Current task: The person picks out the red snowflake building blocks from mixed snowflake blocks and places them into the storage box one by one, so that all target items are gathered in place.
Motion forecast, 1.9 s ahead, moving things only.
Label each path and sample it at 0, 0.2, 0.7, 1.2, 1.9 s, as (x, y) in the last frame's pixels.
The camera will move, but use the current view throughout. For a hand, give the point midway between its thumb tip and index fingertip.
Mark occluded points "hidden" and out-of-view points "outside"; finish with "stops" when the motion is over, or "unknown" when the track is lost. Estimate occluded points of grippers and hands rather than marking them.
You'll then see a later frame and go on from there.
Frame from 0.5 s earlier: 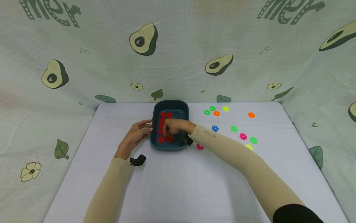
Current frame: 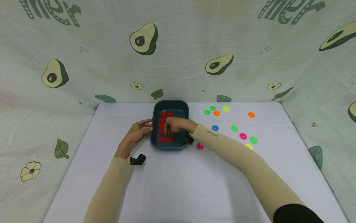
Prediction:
right hand: (170, 137) (170, 135) (181, 128) (198, 127) (225, 128)

